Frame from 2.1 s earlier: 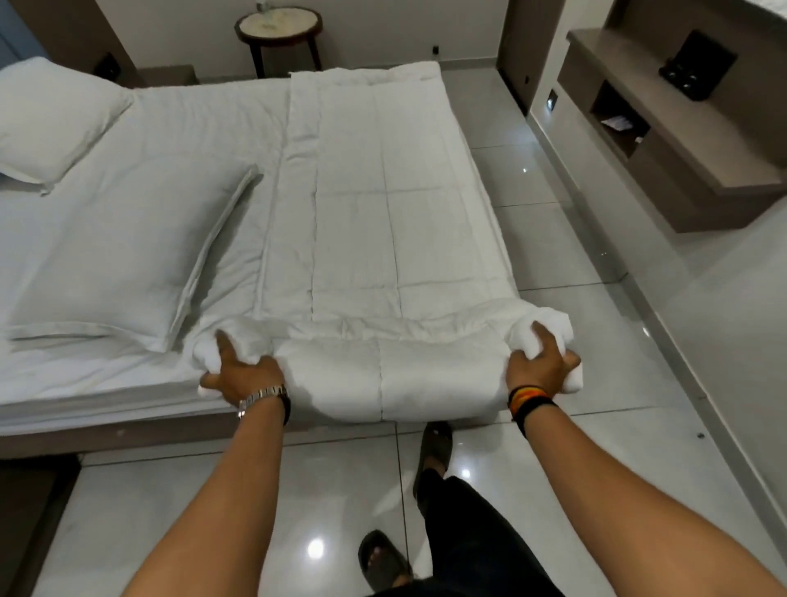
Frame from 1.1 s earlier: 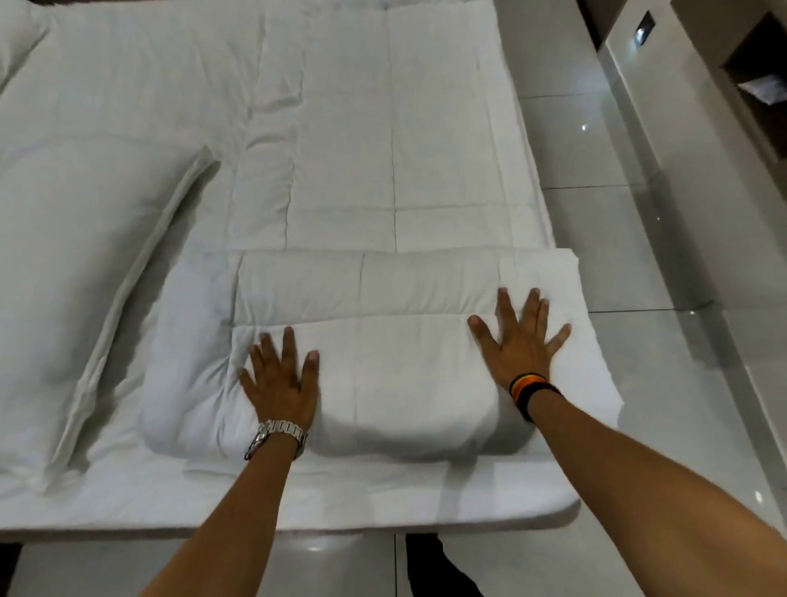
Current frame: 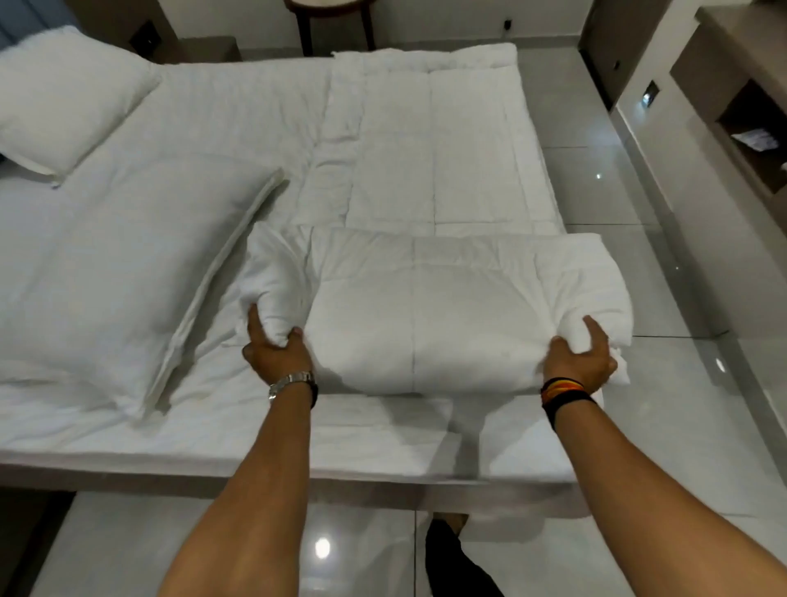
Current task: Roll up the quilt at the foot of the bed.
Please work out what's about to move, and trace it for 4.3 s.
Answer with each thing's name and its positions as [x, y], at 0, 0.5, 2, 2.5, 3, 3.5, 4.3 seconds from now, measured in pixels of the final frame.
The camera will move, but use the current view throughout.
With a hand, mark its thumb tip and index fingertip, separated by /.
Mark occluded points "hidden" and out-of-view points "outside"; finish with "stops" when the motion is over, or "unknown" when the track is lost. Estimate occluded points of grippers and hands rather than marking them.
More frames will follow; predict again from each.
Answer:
white quilt: [430, 277] [412, 454] [416, 255] [422, 252] [423, 261] [430, 381] [427, 286]
left hand: [297, 332]/[257, 312] [209, 494]/[178, 472] [302, 296]/[253, 293] [325, 281]/[268, 285] [299, 320]/[277, 300] [242, 430]/[223, 388] [286, 231]/[267, 195]
right hand: [555, 340]/[581, 319] [597, 537]/[635, 502] [528, 322]/[584, 325] [519, 298]/[572, 290] [534, 304]/[573, 282] [593, 434]/[645, 407] [598, 220]/[615, 202]

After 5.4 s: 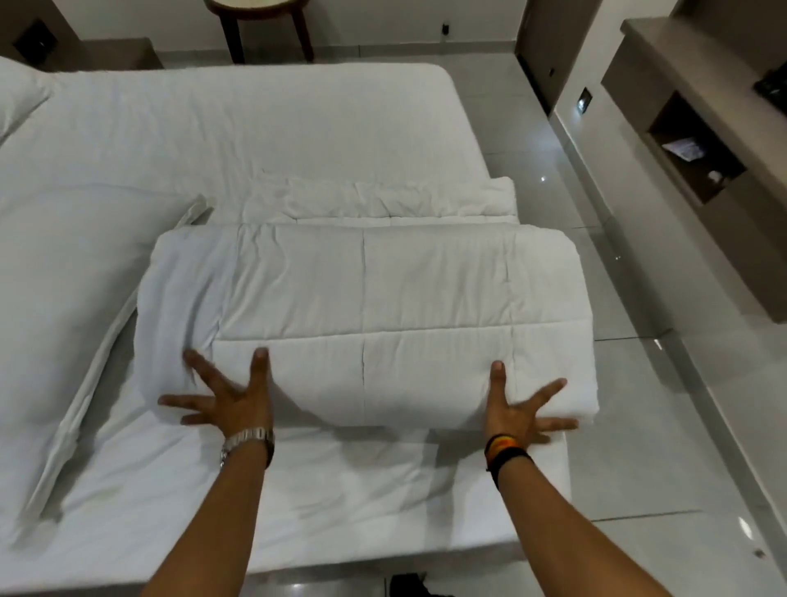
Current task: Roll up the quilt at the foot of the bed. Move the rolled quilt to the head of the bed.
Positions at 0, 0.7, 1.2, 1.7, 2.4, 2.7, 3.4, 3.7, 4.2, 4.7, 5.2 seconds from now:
white quilt: [366, 318] [372, 311] [402, 389] [385, 358] [375, 370] [386, 381] [401, 383] [398, 371] [380, 374] [376, 352] [199, 291]
left hand: [266, 347]/[188, 353] [263, 326]/[206, 328] [185, 472]/[122, 457] [124, 343]/[34, 316] [319, 299]/[282, 271] [334, 302]/[300, 269] [321, 357]/[267, 354] [325, 400]/[297, 478] [303, 434]/[335, 466] [278, 418]/[320, 418] outside
right hand: [492, 362]/[559, 379] [485, 328]/[530, 321] [541, 477]/[608, 462] [576, 356]/[630, 329] [459, 286]/[486, 263] [389, 298]/[407, 264] [355, 289]/[374, 271] [349, 280]/[373, 277] [350, 279]/[377, 286] [344, 250]/[367, 261] [27, 160]/[119, 186]

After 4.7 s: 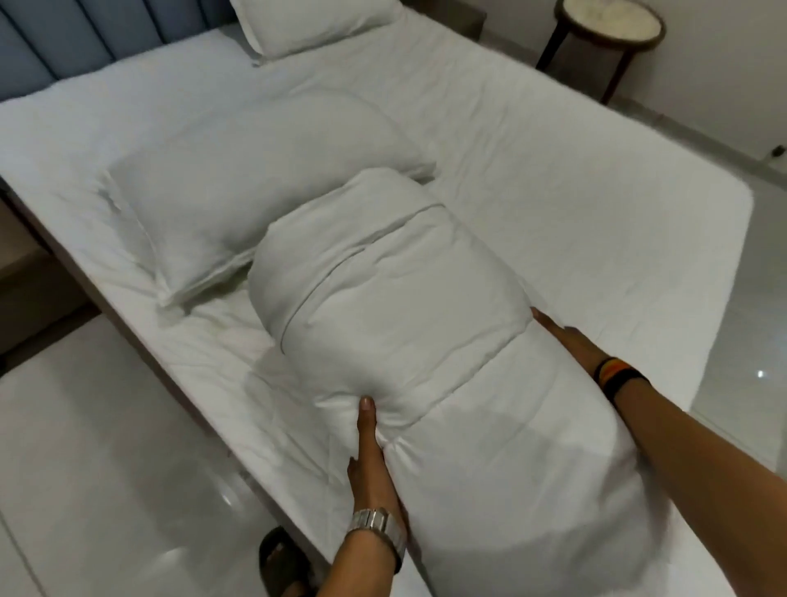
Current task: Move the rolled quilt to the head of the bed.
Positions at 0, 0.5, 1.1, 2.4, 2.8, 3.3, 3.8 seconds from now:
white quilt: [461, 394] [379, 235] [238, 115] [199, 137] [166, 111] [155, 88] [155, 88]
white pillow: [252, 179] [252, 179] [252, 179] [252, 179] [252, 179] [283, 216] [229, 111]
left hand: [374, 403]/[391, 420] [57, 34]/[141, 102] outside [98, 64]/[105, 46] [123, 68]/[141, 56] [194, 116]/[206, 122] outside
right hand: [529, 305]/[532, 324] [380, 80]/[408, 130] outside [127, 45]/[155, 37] [191, 90]/[226, 83] [235, 148]/[292, 177] [173, 7]/[232, 19]

